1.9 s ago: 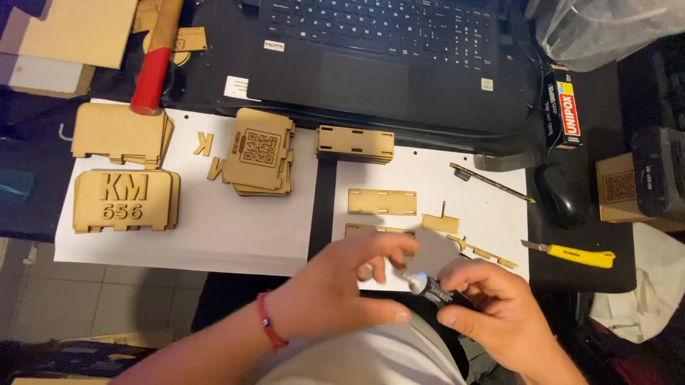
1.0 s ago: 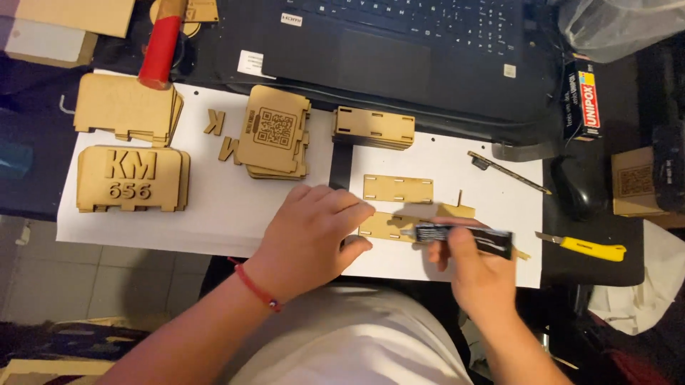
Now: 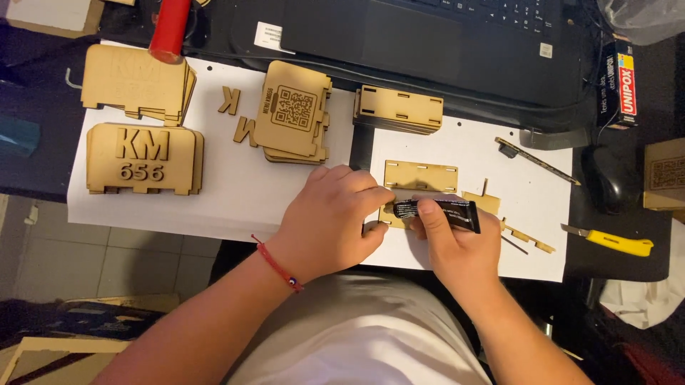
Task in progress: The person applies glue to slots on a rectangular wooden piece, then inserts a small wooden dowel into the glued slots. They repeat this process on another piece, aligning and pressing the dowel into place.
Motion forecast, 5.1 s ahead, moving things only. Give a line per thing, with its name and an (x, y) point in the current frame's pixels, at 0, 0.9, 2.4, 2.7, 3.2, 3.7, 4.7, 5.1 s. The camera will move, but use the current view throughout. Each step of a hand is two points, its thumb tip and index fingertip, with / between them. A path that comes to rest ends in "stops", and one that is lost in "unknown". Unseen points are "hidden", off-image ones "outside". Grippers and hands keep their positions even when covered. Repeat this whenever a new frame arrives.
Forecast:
black glue tube: (435, 212) (457, 216) (501, 227) (504, 227) (512, 220) (505, 211) (538, 210) (538, 220)
slotted rectangular wooden piece: (407, 214) (414, 215) (424, 215) (425, 216) (425, 216) (422, 216) (419, 216) (417, 218)
right hand: (418, 195)/(415, 232) (443, 200)/(436, 240) (497, 208)/(480, 247) (500, 208)/(482, 248) (517, 208)/(487, 237) (500, 207)/(481, 200) (543, 210)/(521, 194) (561, 216)/(533, 204)

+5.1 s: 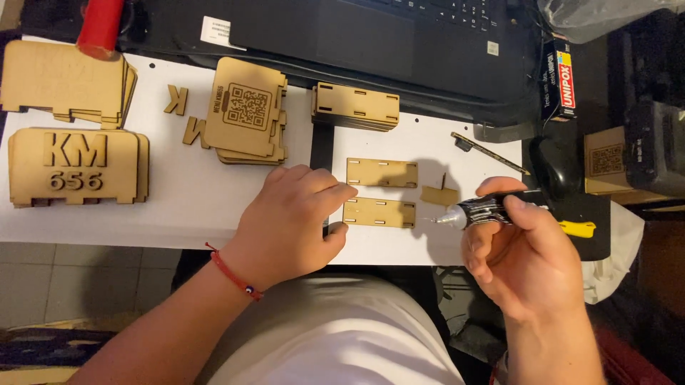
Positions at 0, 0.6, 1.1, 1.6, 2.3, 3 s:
black glue tube: (492, 209) (491, 226) (436, 255) (418, 250) (416, 241) (458, 227)
right hand: (512, 203)/(487, 193) (501, 235)/(478, 210) (442, 260)/(444, 245) (408, 254)/(422, 239) (416, 242)/(421, 244) (488, 223)/(448, 244)

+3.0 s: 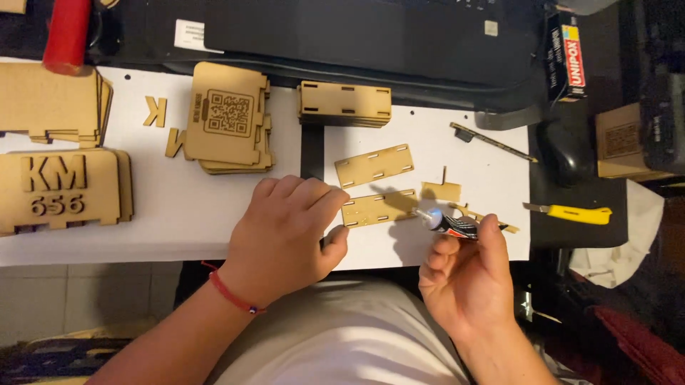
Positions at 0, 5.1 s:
slotted rectangular wooden piece: (379, 207) (397, 232)
left hand: (337, 227)/(335, 207) outside

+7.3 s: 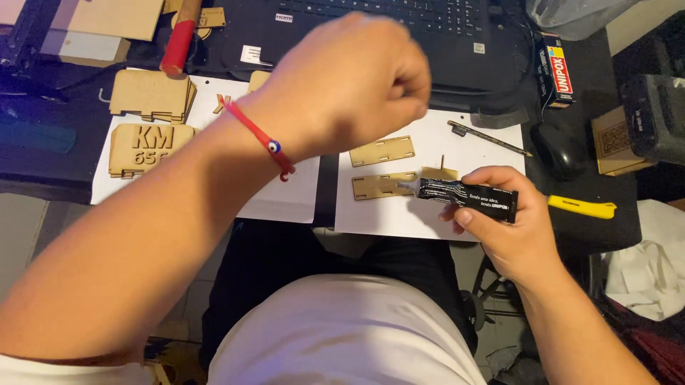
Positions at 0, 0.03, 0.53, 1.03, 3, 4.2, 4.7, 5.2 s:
black glue tube: (466, 197) (468, 197) (523, 170) (668, 69) outside (573, 197) outside (496, 251)
slotted rectangular wooden piece: (384, 186) (384, 186) (384, 186) (384, 186) (387, 185) (422, 177) (415, 194) (420, 183)
left hand: (399, 106)/(394, 121) (396, 110)/(391, 124) (340, 209)/(355, 167) (342, 225)/(348, 186) (359, 202)/(353, 186) (374, 207)/(367, 172) (367, 218)/(364, 188) (369, 219)/(364, 184)
right hand: (456, 212)/(467, 185) (457, 212)/(469, 185) (514, 191)/(534, 153) (665, 105)/outside outside (550, 221)/(593, 179) outside (479, 261)/(516, 249)

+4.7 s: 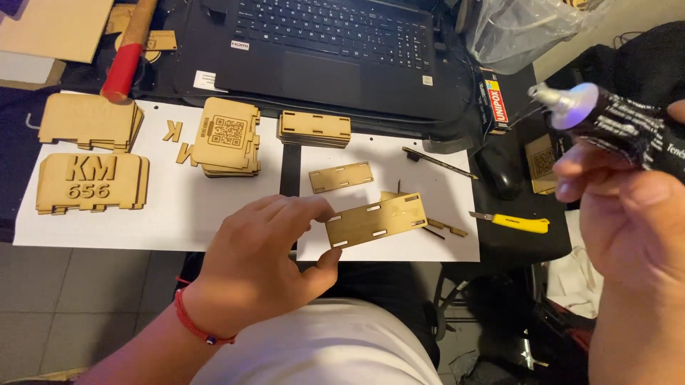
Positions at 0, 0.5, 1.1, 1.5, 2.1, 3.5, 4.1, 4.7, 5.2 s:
black glue tube: (626, 126) (453, 275) (455, 267) (450, 259) (433, 245) (603, 194) (443, 251) (456, 245) (514, 259)
slotted rectangular wooden piece: (376, 220) (378, 210) (388, 212) (385, 211) (380, 208) (362, 204) (364, 214) stops
left hand: (330, 248)/(326, 219) (332, 250)/(325, 217) (343, 259)/(329, 217) (350, 262)/(328, 226) (352, 259)/(337, 227) (339, 248)/(322, 212) (334, 258)/(318, 219) (326, 251)/(305, 212) (327, 254)/(308, 214)
right hand: (606, 185)/(656, 121) (437, 284)/(469, 273) (440, 281)/(465, 265) (444, 274)/(459, 267) (457, 252)/(450, 271) (635, 232)/(612, 221) (462, 255)/(463, 275) (461, 252)/(464, 258) (528, 280)/(518, 261)

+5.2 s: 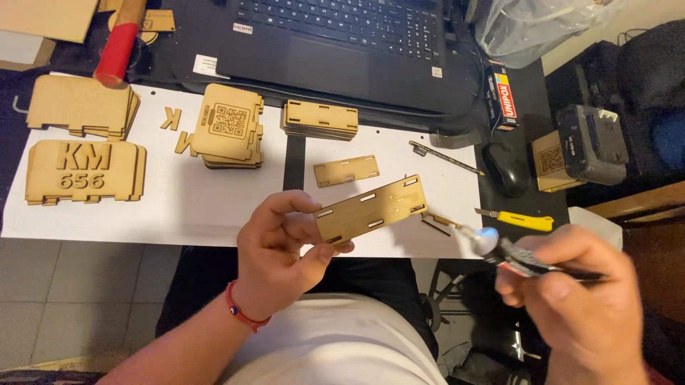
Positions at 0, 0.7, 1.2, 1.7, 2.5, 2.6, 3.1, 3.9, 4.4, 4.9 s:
black glue tube: (530, 260) (488, 209) (435, 188) (435, 189) (442, 189) stops
slotted rectangular wooden piece: (370, 210) (347, 217) (359, 212) (360, 214) (362, 212) (363, 209) (360, 210) (359, 212) (358, 203) (399, 220)
thin notched wooden stick: (441, 219) (441, 219) (441, 219) (441, 219) (443, 215) (443, 217) (499, 212) (456, 287) (421, 246) (478, 223)
left hand: (334, 252)/(315, 210) (320, 239)/(314, 206) (330, 226)/(332, 204) (325, 225)/(326, 202) (326, 226)/(330, 206) (329, 224)/(334, 201) (330, 229)/(331, 205) (327, 231)/(330, 209) (325, 230)/(326, 197) (363, 255)/(361, 246)
right hand: (549, 284)/(535, 263) (489, 224)/(480, 192) (451, 198)/(429, 174) (451, 200)/(441, 176) (461, 226)/(455, 214) (457, 228)/(453, 213) (484, 229)/(489, 206) (445, 291)/(450, 283) (422, 268)/(431, 243) (486, 242)/(483, 226)

